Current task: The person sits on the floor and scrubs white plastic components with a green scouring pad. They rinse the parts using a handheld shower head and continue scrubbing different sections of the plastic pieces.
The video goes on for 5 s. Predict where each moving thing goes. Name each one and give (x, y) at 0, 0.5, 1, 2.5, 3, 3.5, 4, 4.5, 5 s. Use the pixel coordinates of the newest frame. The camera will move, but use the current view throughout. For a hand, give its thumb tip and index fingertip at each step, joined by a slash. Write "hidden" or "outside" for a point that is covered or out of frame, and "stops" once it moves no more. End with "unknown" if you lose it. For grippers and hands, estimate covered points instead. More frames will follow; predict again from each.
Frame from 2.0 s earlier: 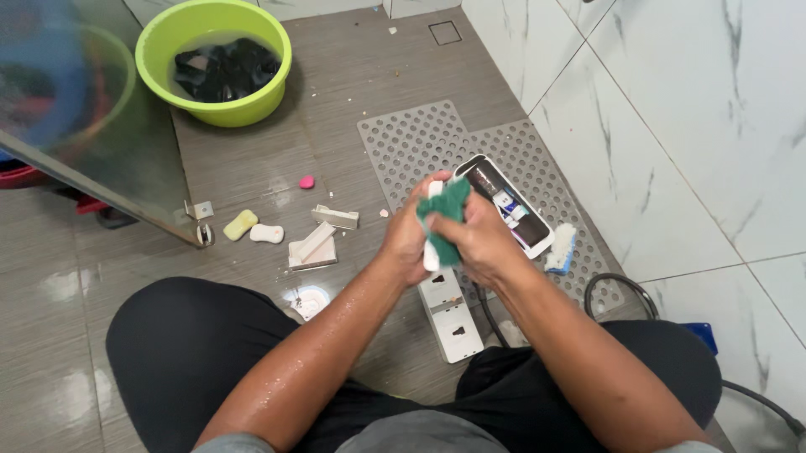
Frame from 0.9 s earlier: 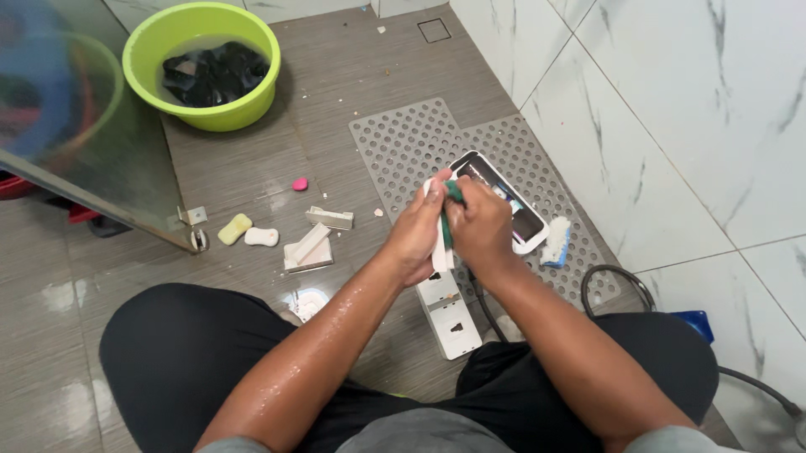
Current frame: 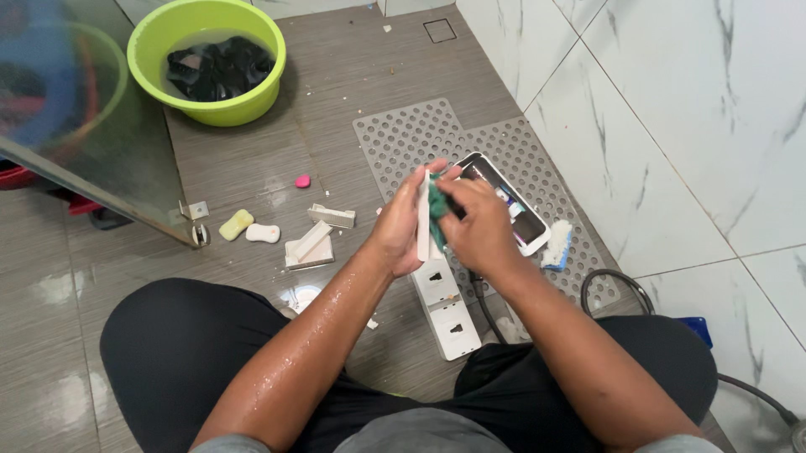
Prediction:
small white plastic cover: (424, 216) (431, 224) (431, 204) (414, 184) (404, 177) (408, 208) (414, 222) (418, 220) (420, 230)
green scouring pad: (438, 209) (431, 212) (429, 238) (442, 232) stops
black handheld shower sprayer: hidden hidden hidden (467, 246) (467, 198) (479, 214) (488, 210) (482, 211) (472, 214)
left hand: (416, 167)/(447, 161) (417, 177)/(447, 172) (411, 166)/(436, 168) (418, 165)/(419, 156) (391, 149)/(403, 139) (398, 179)/(410, 173) (408, 193)/(422, 190) (414, 198)/(422, 185) (416, 215)/(416, 197)
right hand: (433, 207)/(434, 184) (435, 210)/(430, 196) (441, 232)/(447, 237) (462, 264)/(475, 254) (477, 180)/(459, 197) (487, 195)/(470, 216) (496, 201)/(485, 219) (490, 204)/(483, 222) (479, 216)/(475, 230)

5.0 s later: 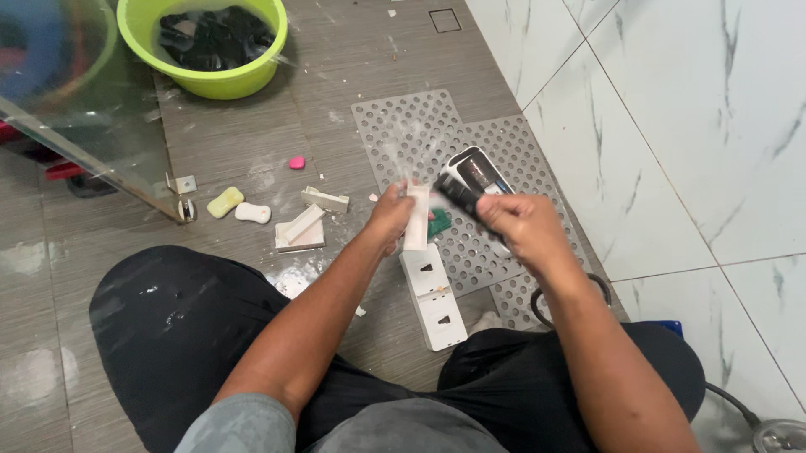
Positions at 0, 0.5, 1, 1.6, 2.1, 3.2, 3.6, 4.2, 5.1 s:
small white plastic cover: (417, 218) (414, 221) (411, 218) (409, 216) (408, 222) (327, 208) (314, 219) (323, 209) (298, 208)
black handheld shower sprayer: (472, 204) (467, 204) (460, 210) (462, 198) (454, 202) (486, 211) (453, 242) stops
white two-compartment plastic holder: (433, 296) (433, 296) (433, 296) (433, 296) (433, 296) (433, 296) (433, 296) (433, 286) (392, 196)
left hand: (414, 202)/(414, 184) (411, 191)/(420, 186) (411, 189)/(423, 199) (409, 178)/(422, 191) (414, 189)/(425, 203) (336, 197)/(310, 194) (307, 220)/(302, 214) (335, 246)/(324, 236) (394, 226)/(385, 206)
right hand: (480, 206)/(474, 220) (477, 205)/(472, 213) (469, 210)/(464, 214) (473, 200)/(469, 204) (465, 204)/(461, 209) (479, 228)/(493, 218) (446, 284)/(453, 275) (417, 296)/(456, 247) (425, 197)/(426, 204)

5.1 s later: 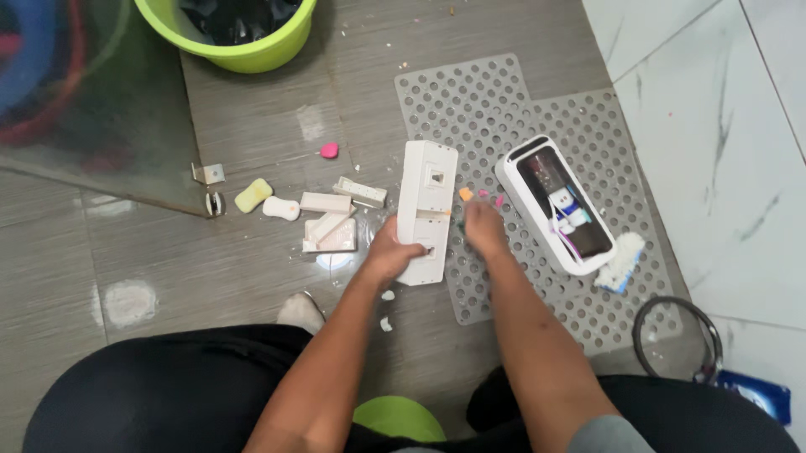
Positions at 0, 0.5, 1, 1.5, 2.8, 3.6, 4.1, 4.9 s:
green scouring pad: (484, 214) (487, 210) (579, 186) (583, 229) (475, 247) (455, 252) (460, 264) (465, 291)
white two-compartment plastic holder: (426, 213) (445, 182) (459, 193) (463, 214) (451, 252) stops
left hand: (425, 250)/(417, 221) (422, 233)/(413, 175) (415, 206)/(459, 190) (427, 285)/(342, 207) (446, 269)/(437, 225) (445, 266)/(440, 230) (445, 265)/(429, 223) (450, 268)/(423, 220)
right hand: (467, 203)/(468, 208) (485, 231)/(492, 228) (588, 173)/(565, 170) (558, 275)/(553, 250) (467, 306)/(465, 303) (455, 321)/(439, 294) (464, 320)/(451, 310) (470, 320)/(476, 316)

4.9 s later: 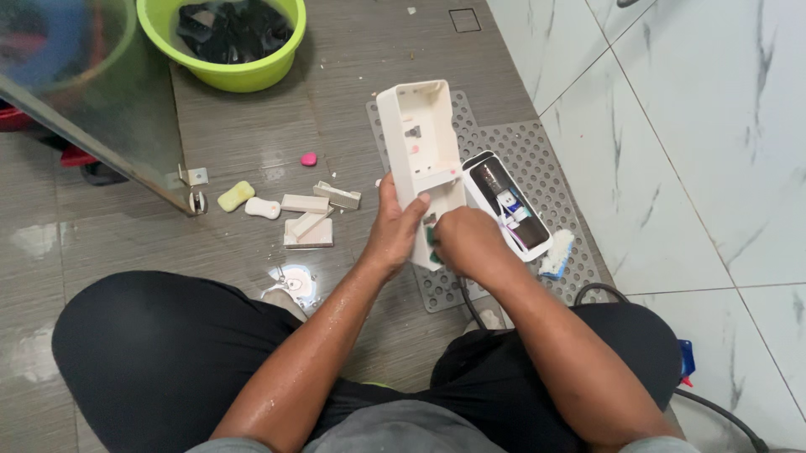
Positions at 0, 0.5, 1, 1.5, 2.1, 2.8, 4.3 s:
green scouring pad: (433, 243) (435, 238) (475, 162) (416, 186) (425, 184) (433, 182) hidden
white two-compartment plastic holder: (423, 172) (412, 164) (422, 163) (428, 181) (421, 181) (411, 164) (419, 195)
left hand: (425, 193)/(403, 164) (411, 183)/(399, 160) (419, 187)/(403, 161) (429, 208)/(413, 169) (425, 210)/(410, 168) (421, 189)/(398, 151) (399, 181)/(412, 169)
right hand: (440, 248)/(444, 246) (434, 236)/(423, 223) (485, 156)/(489, 140) (429, 205)/(419, 188) (435, 199)/(421, 186) (439, 222)/(422, 205) (426, 245)/(417, 240)

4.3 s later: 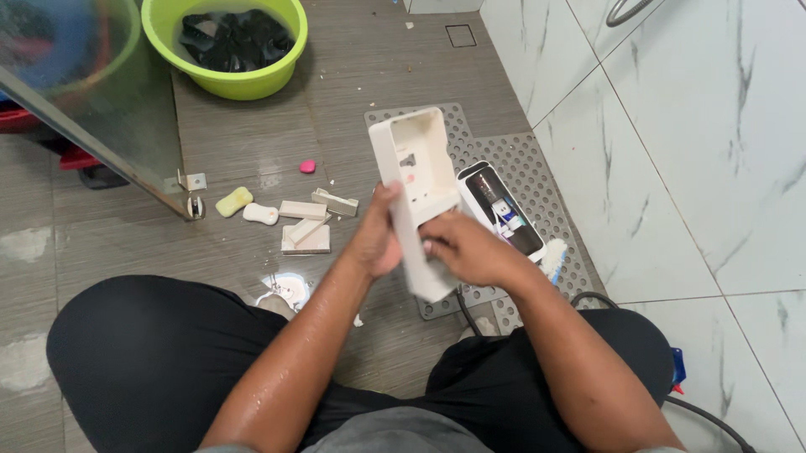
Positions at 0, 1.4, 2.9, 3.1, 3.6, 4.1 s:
green scouring pad: hidden (442, 188) (438, 225) (448, 219) (446, 211) (444, 202)
white two-compartment plastic holder: (418, 201) (447, 256) (442, 250) (450, 265) (444, 257) (448, 256)
left hand: (399, 186)/(411, 176) (418, 204)/(463, 220) (414, 198)/(456, 216) (423, 206)/(468, 223) (421, 203)/(464, 219) (415, 202)/(459, 215)
right hand: (424, 250)/(416, 244) (442, 199)/(440, 188) (432, 221)/(429, 210) (440, 185)/(441, 174) (449, 192)/(447, 188) (434, 184)/(435, 172)

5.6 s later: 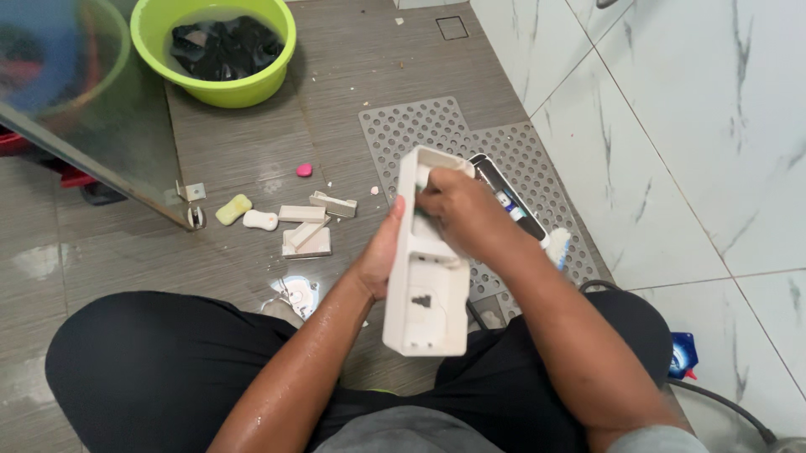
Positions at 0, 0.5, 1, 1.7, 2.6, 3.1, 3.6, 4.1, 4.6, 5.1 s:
green scouring pad: (423, 199) (410, 225) (398, 219) (382, 213) (413, 224) (428, 191) (434, 189) (477, 203) (497, 192) (426, 170)
white two-compartment plastic holder: (429, 252) (421, 239) (402, 184) (370, 181) (374, 181) (378, 186) (411, 214) (442, 208) (455, 172) (445, 174)
left hand: (398, 197)/(448, 213) (384, 188)/(435, 197) (349, 171)/(393, 139) (313, 169)/(360, 136) (321, 170)/(365, 140) (328, 168)/(377, 143) (390, 180)/(405, 167) (423, 204)/(401, 173) (396, 198)/(387, 184) (390, 198)/(386, 199)
right hand: (427, 203)/(414, 191) (417, 232)/(406, 228) (423, 226)/(424, 225) (402, 242)/(381, 229) (412, 228)/(409, 222) (416, 193)/(421, 182) (422, 185)/(420, 179) (472, 157)/(463, 145) (503, 159)/(495, 157) (443, 202)/(430, 173)

